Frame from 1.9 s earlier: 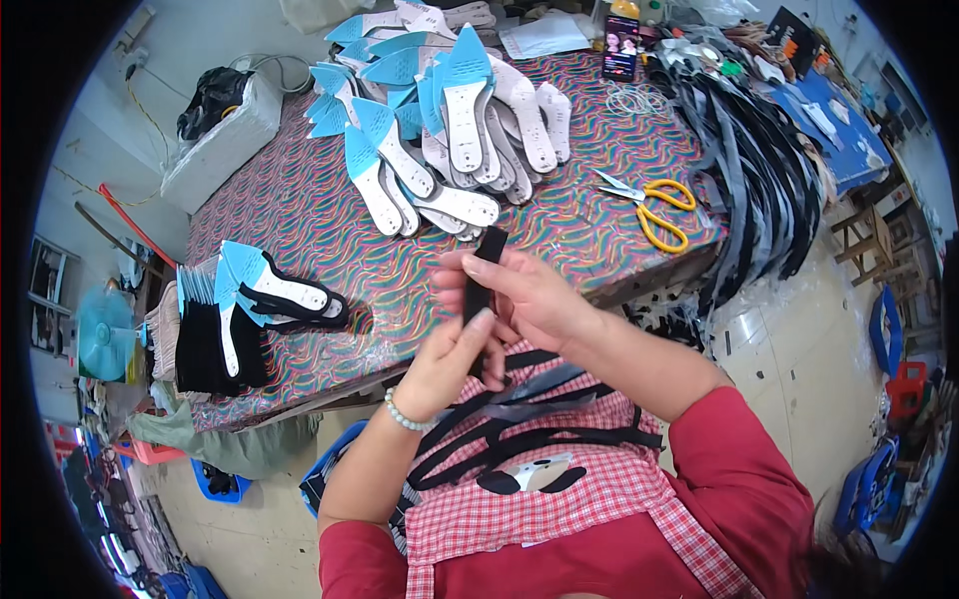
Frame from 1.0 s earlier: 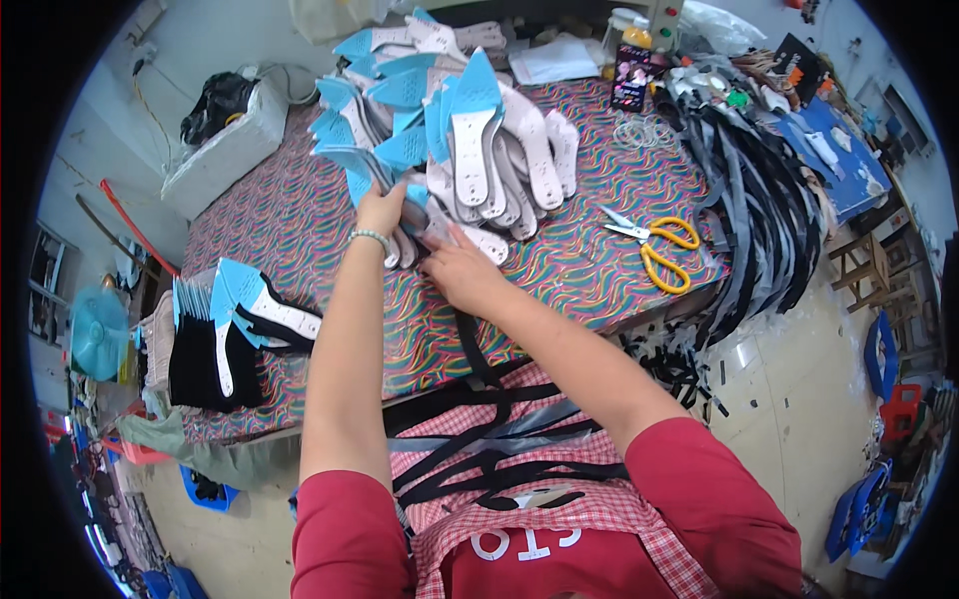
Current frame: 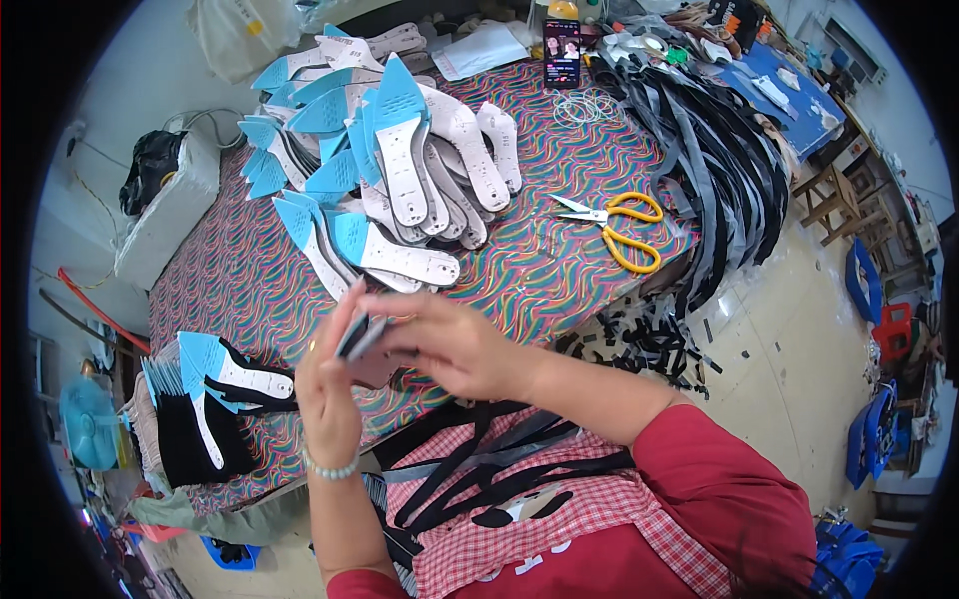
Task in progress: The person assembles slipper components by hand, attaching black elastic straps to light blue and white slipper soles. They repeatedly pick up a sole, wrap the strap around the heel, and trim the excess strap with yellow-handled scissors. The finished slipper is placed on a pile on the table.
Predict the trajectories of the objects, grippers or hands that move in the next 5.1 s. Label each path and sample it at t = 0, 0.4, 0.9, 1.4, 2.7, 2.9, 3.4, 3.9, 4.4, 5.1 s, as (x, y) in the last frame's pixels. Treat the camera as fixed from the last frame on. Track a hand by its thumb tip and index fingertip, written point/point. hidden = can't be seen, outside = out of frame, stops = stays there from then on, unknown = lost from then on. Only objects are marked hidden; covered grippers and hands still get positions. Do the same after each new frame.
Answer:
long black elastic strap: (477, 419) (475, 432) (488, 402) (469, 398) (433, 412) (399, 401) (407, 431) (428, 403) (425, 416) (440, 366)
light blue and white slipper sole: (367, 344) (373, 349) (483, 330) (283, 448) (325, 418) (311, 418) (320, 452) (341, 384) (309, 425) (340, 409)
light blue and white slipper sole: (357, 332) (354, 329) (362, 270) stops
left hand: (340, 346)/(350, 295) (326, 310)/(342, 305) (367, 254)/(335, 197) (214, 442)/(205, 403) (386, 396)/(384, 355) (350, 412)/(374, 365) (337, 415)/(354, 368) (398, 369)/(395, 347) (356, 389)/(387, 372) (413, 445)/(398, 416)
right hand: (404, 356)/(382, 346) (412, 370)/(389, 351) (500, 367)/(485, 347) (367, 336)/(358, 323) (412, 395)/(409, 392) (410, 403)/(397, 406) (435, 449)/(427, 440) (435, 381)/(438, 367) (433, 387)/(416, 343) (439, 388)/(429, 364)

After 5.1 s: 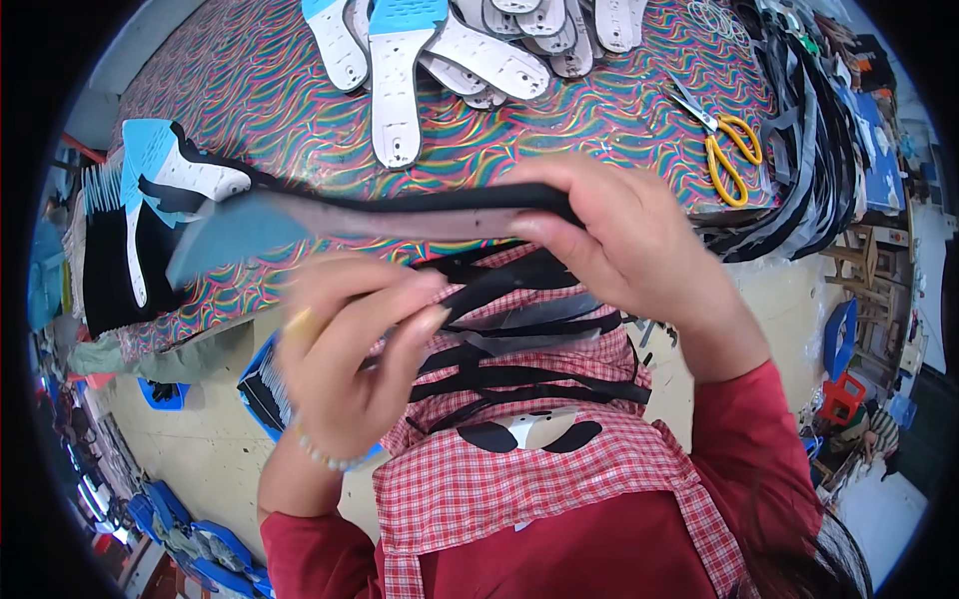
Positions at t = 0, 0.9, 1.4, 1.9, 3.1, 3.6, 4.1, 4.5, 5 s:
yellow-handled scissors: (718, 138) (718, 138) (718, 138) (718, 138) (525, 304) (690, 120) (695, 134) stops
long black elastic strap: (517, 199) (494, 256) (467, 297) (450, 267) (453, 239) (530, 243) (530, 243) (464, 210) (481, 193)
light blue and white slipper sole: (360, 225) (391, 273) (381, 331) (324, 267) (378, 275) (396, 188) (402, 290) (169, 209) (168, 173)
left hand: (429, 315)/(421, 260) (404, 219)/(428, 188) (420, 282)/(466, 243) (379, 270)/(386, 248) (385, 216)/(426, 199) (463, 168)/(482, 178) (265, 226)/(332, 90) (248, 268)/(231, 150) (411, 35)/outside
right hand: (512, 233)/(507, 189) (438, 263)/(434, 233) (470, 288)/(466, 282) (449, 339)/(433, 307) (500, 356)/(494, 247) (665, 151)/(664, 127) (459, 281)/(456, 299) (506, 156)/(523, 149) (486, 159)/(484, 127)

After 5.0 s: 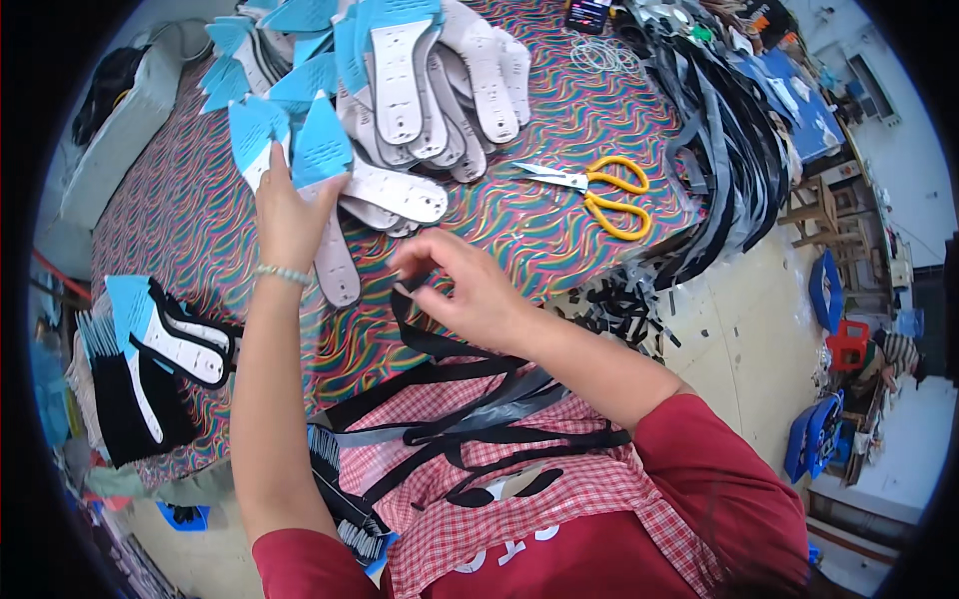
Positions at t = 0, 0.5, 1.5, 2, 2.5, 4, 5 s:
long black elastic strap: (411, 322) (442, 343) (399, 372) (401, 387) (406, 394) (398, 420) (398, 414)
light blue and white slipper sole: (324, 195) (329, 335) (365, 433) (346, 440) (348, 389) (335, 390) (348, 345)
left hand: (330, 179)/(279, 149) (331, 307)/(345, 289) (379, 429)/(383, 394) (352, 431)/(355, 402) (340, 377)/(338, 356) (313, 371)/(326, 300) (367, 369)/(371, 337)
right hand: (411, 287)/(402, 262) (379, 276)/(360, 249) (401, 326)/(372, 336) (406, 352)/(378, 328) (386, 363)/(381, 348) (423, 398)/(411, 389) (374, 346)/(381, 338)

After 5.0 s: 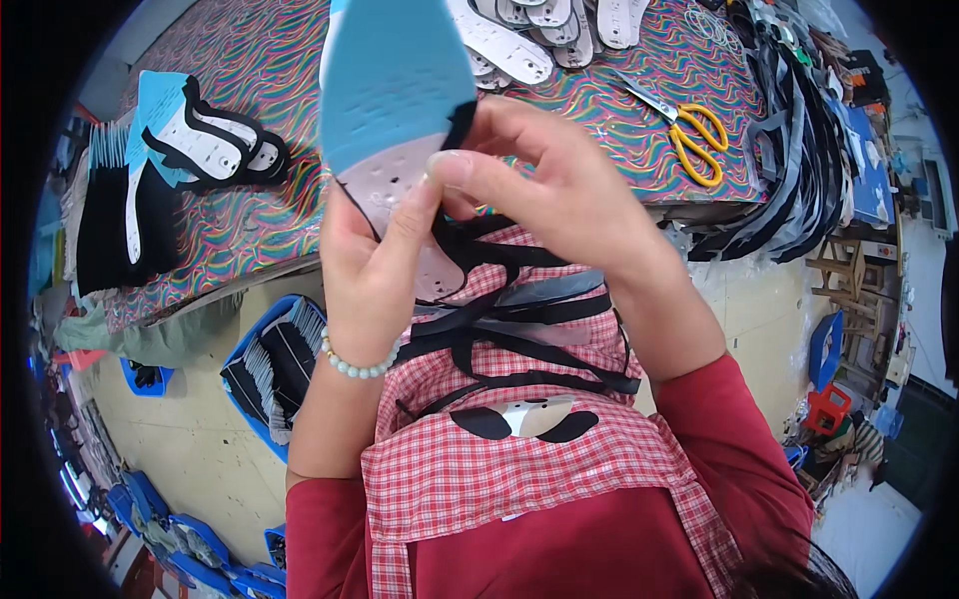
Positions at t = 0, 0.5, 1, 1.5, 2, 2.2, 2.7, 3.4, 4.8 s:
yellow-handled scissors: (680, 127) (680, 127) (680, 127) (680, 127) (680, 127) (680, 127) (680, 127) (659, 120) (541, 254)
long black elastic strap: (453, 232) (422, 189) (476, 177) (453, 176) (439, 236) (485, 243) (455, 214) (333, 393) (471, 152)
light blue and white slipper sole: (402, 157) (275, 158) (343, 183) (369, 174) (365, 211) (377, 205) (382, 183) (85, 361) (409, 171)
left hand: (425, 175)/(437, 150) (284, 140)/(346, 139) (411, 248)/(399, 206) (408, 195)/(427, 154) (290, 179)/(393, 150) (380, 207)/(453, 146) (444, 196)/(446, 166) (74, 316)/(79, 289) (413, 132)/(444, 125)
right hand: (453, 143)/(455, 147) (445, 198)/(430, 142) (476, 214)/(473, 167) (484, 164)/(476, 134) (448, 252)/(461, 223) (451, 252)/(466, 223) (467, 220)/(471, 204) (673, 147)/(679, 106) (516, 286)/(520, 194)

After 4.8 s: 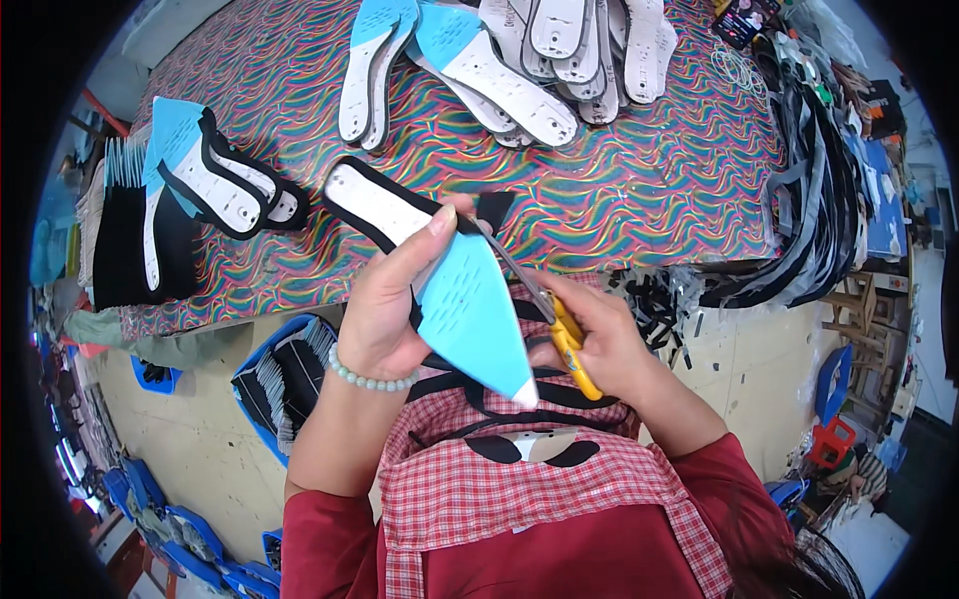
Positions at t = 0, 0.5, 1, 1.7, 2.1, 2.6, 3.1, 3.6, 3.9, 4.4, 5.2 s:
yellow-handled scissors: (554, 319) (723, 165) stops
long black elastic strap: (491, 214) (514, 201) (514, 201) (489, 263) (442, 275) (424, 263) (432, 271) (538, 376) (515, 318) (501, 314) (484, 341)
light blue and white slipper sole: (432, 270) (470, 267) (431, 433) (223, 188) (191, 154) stops
light blue and white slipper sole: (363, 66) (363, 66) (363, 66) (363, 66) (363, 66) (346, 56) (330, 75) (396, 277) (428, 287) (424, 295) (370, 350)
light blue and white slipper sole: (384, 70) (384, 70) (384, 70) (384, 70) (384, 70) (395, 59) (414, 57) (403, 80) stops
left hand: (435, 208)/(466, 196) (490, 235)/(506, 211) (309, 537)/(485, 358) (285, 192)/(289, 128) (367, 71)/(353, 58) (376, 56)/(335, 46) (348, 41)/(344, 65) (418, 264)/(399, 202) (442, 270)/(445, 242) (430, 293)/(426, 260) (357, 349)/(424, 218)
right hand: (529, 352)/(538, 265) (555, 258)/(549, 249) (470, 407)/(452, 416) (548, 206)/(543, 187) (505, 172)/(493, 172) (384, 167)/(381, 156) (427, 139)/(425, 130) (503, 310)/(479, 301) (510, 276)/(500, 259) (488, 272)/(493, 254) (494, 365)/(497, 319)

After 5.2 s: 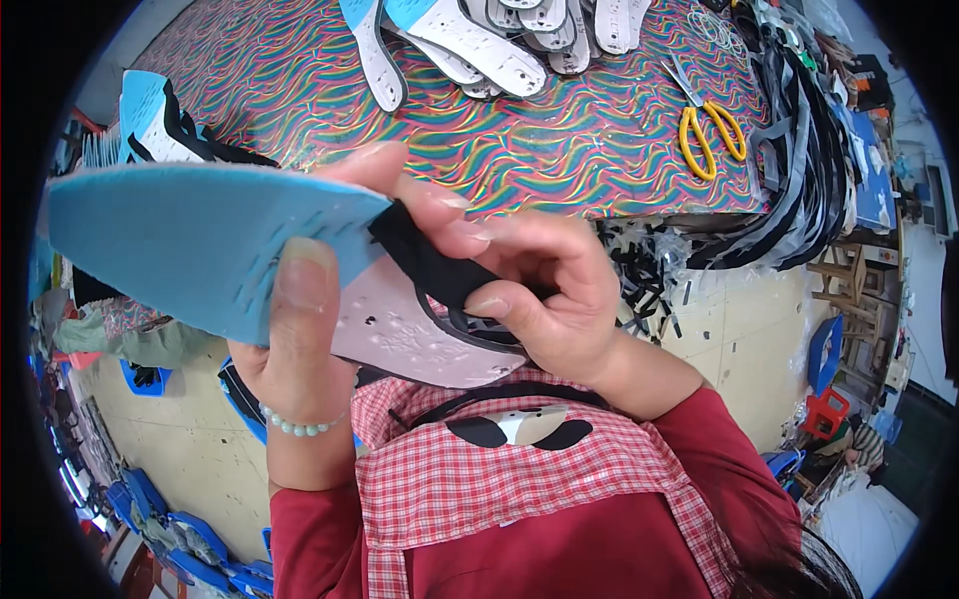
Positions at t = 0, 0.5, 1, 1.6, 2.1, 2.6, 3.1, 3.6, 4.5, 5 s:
long black elastic strap: (447, 274) (448, 252) (364, 215) (431, 274) (428, 268) (443, 273) (450, 264) (432, 213) (434, 223) (429, 212)
light blue and white slipper sole: (315, 277) (322, 198) (158, 258) (254, 275) (292, 251) (345, 226) (346, 220) (397, 164) (391, 141) (296, 178)
left hand: (290, 259)/(373, 132) (323, 204)/(398, 116) (86, 220)/(155, 98) (287, 264)/(369, 204) (301, 243)/(383, 155) (351, 187)/(403, 131) (352, 162)/(385, 109) (403, 130)/(412, 115) (392, 162)/(421, 133) (354, 170)/(379, 165)
right hand: (462, 307)/(461, 253) (462, 296)/(455, 262) (524, 318)/(515, 271) (444, 247)/(403, 203) (445, 289)/(436, 263) (460, 288)/(443, 281) (466, 245)/(449, 227) (427, 239)/(439, 227) (428, 138)/(423, 142) (465, 192)/(440, 141)

